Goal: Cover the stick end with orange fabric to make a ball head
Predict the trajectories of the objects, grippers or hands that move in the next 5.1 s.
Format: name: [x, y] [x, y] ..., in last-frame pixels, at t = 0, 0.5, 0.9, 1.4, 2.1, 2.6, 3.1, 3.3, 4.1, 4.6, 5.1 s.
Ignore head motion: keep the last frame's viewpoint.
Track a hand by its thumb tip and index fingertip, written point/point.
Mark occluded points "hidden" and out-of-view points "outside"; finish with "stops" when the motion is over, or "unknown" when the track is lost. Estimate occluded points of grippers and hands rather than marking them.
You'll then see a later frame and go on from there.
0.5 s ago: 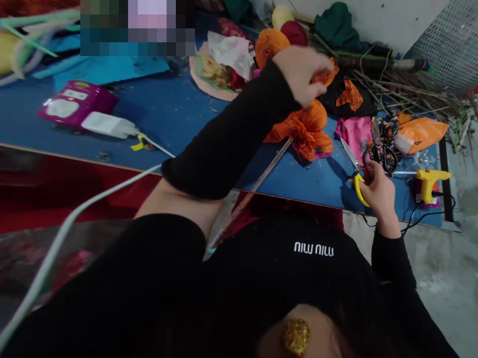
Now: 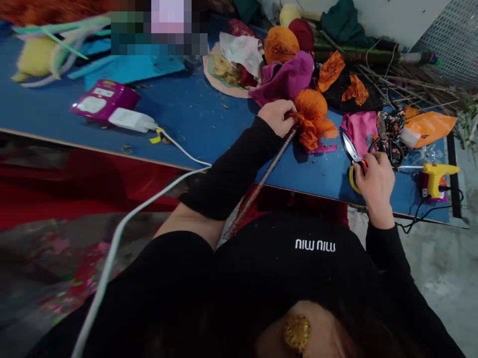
stick with orange fabric ball head: [306, 119] [313, 123] [316, 123] [314, 124] [314, 120] [310, 124] [312, 123] [315, 123] [311, 125] [307, 130] [304, 127]
left hand: [299, 119]/[290, 118] [305, 122]/[300, 125] [314, 135]/[310, 125] [302, 113]/[301, 119] [310, 122]/[303, 120] [295, 113]/[292, 115] [316, 117]/[310, 115] [318, 121]/[309, 120] [307, 107]/[300, 109] [303, 119]/[295, 117] [294, 129]/[293, 130]
right hand: [355, 163]/[357, 155] [333, 115]/[326, 118] [335, 118]/[328, 120] [343, 119]/[337, 127] [319, 131]/[318, 131] [332, 139]/[335, 142] [329, 126]/[331, 126] [331, 138]/[330, 134] [315, 137]/[318, 138] [308, 160]/[300, 159] [314, 148]/[325, 137]

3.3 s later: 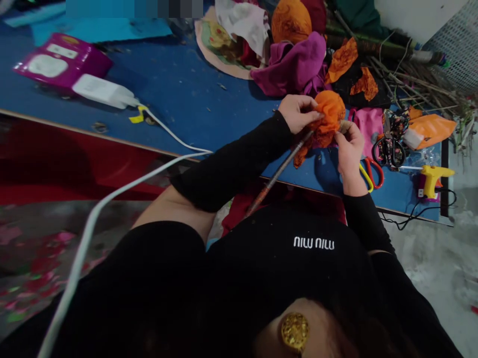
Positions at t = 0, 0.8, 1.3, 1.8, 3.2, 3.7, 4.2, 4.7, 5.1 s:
stick with orange fabric ball head: [324, 117] [321, 119] [318, 124] [311, 120] [314, 122] [315, 123] [313, 123] [313, 122] [313, 118]
left hand: [327, 115]/[316, 113] [316, 98]/[308, 101] [313, 111]/[303, 108] [298, 121]/[298, 122] [304, 130]/[299, 129] [301, 130]/[304, 125] [303, 128]/[299, 129] [296, 135]/[302, 122] [305, 128]/[296, 134]
right hand: [337, 134]/[336, 129] [323, 132]/[325, 133] [313, 155]/[304, 153] [321, 143]/[332, 132] [338, 120]/[334, 125] [317, 144]/[313, 129] [320, 154]/[313, 155] [320, 151]/[313, 144] [314, 140]/[307, 132]

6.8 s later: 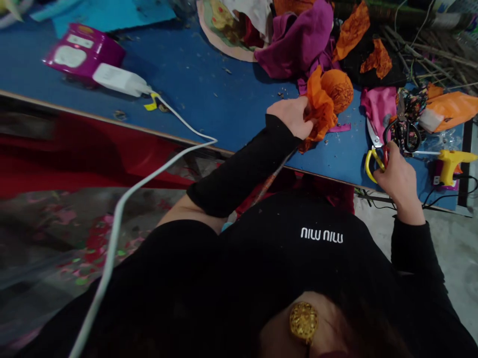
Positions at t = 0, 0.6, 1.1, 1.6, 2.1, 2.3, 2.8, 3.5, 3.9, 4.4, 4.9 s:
scissors with yellow and red handles: [376, 149] [348, 156] [337, 151] [335, 142] [341, 132] [341, 135] [344, 139] [346, 137] [348, 134] [351, 133] [349, 139]
left hand: [311, 121]/[306, 115] [309, 115]/[307, 116] [311, 114]/[307, 118] [311, 117]/[309, 118] [311, 120]/[309, 127] [310, 120]/[309, 126] [311, 122]/[312, 121] [311, 126]/[311, 126] [313, 127]/[313, 130] stops
right hand: [379, 170]/[388, 144] [377, 178]/[336, 160] [346, 154]/[333, 157] [339, 138]/[334, 151] [348, 122]/[342, 147] [341, 132]/[340, 150] [347, 136]/[341, 153] [354, 140]/[343, 149] [352, 137]/[354, 148] [346, 145]/[350, 146] [345, 146]/[344, 149]

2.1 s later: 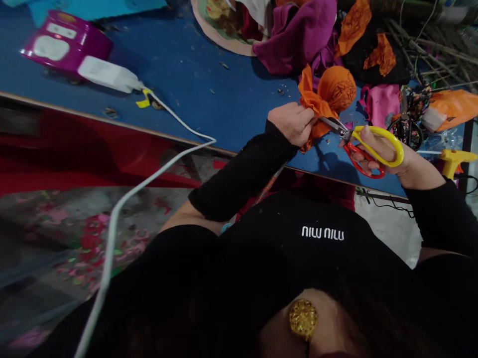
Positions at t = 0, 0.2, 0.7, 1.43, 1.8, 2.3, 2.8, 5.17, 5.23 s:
stick with orange fabric ball head: [326, 101] [326, 102] [327, 104] [328, 102] [329, 103] [329, 104] [326, 104] [324, 112] [324, 111]
scissors with yellow and red handles: [350, 135] [348, 138] [350, 142] [351, 138] [354, 135] [356, 134] [353, 140] [369, 150] [369, 150]
left hand: [313, 118]/[311, 125] [312, 119]/[311, 125] [313, 121]/[314, 120] [313, 124]/[313, 124] [315, 126]/[315, 129] [316, 127]/[315, 130] [314, 127]/[314, 129] [306, 123]/[306, 121] [305, 122]/[305, 121]
right hand: [354, 124]/[345, 147] [345, 133]/[343, 150] [351, 137]/[344, 153] [359, 141]/[346, 149] [356, 138]/[357, 148] [349, 145]/[352, 145] [349, 147]/[347, 149] unknown

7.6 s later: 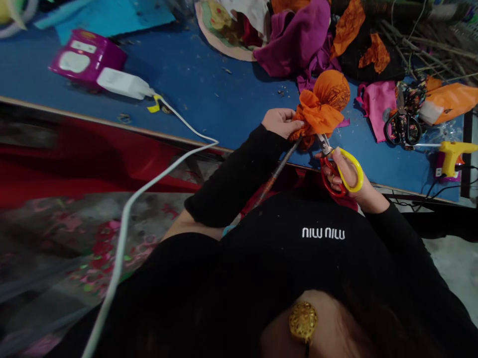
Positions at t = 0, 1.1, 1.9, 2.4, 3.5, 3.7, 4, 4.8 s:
stick with orange fabric ball head: hidden [320, 115] [320, 115] [324, 116] [392, 41] [406, 38] [353, 82] [318, 107]
scissors with yellow and red handles: [329, 152] [369, 154] stops
small orange fabric scrap: hidden [308, 53] [365, 68] stops
right hand: [331, 144]/[317, 157] [368, 165]/[376, 152] [430, 102]/outside unknown

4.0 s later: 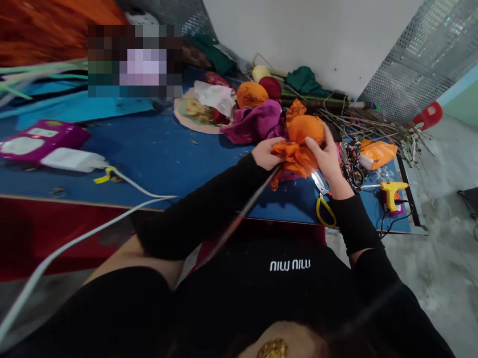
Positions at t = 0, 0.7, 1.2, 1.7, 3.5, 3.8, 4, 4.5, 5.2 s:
stick with orange fabric ball head: [299, 147] [277, 164] [276, 165] [286, 154] [279, 165] [271, 168] [273, 171] [275, 175] [271, 181]
yellow hot glue gun: [392, 191] [395, 189] [429, 190] [316, 182] [311, 157] [311, 160] [308, 162] [311, 160] [304, 160]
left hand: [298, 160]/[292, 148] [277, 170]/[270, 163] [272, 178]/[266, 162] [280, 168]/[281, 161] unknown
right hand: [306, 138]/[321, 119] [390, 197]/[403, 187] [415, 193]/[431, 182] [313, 174]/[325, 175] [294, 167]/[297, 164] [290, 172]/[291, 169] [286, 174]/[288, 171] [290, 175]/[293, 172] [284, 173]/[289, 173]

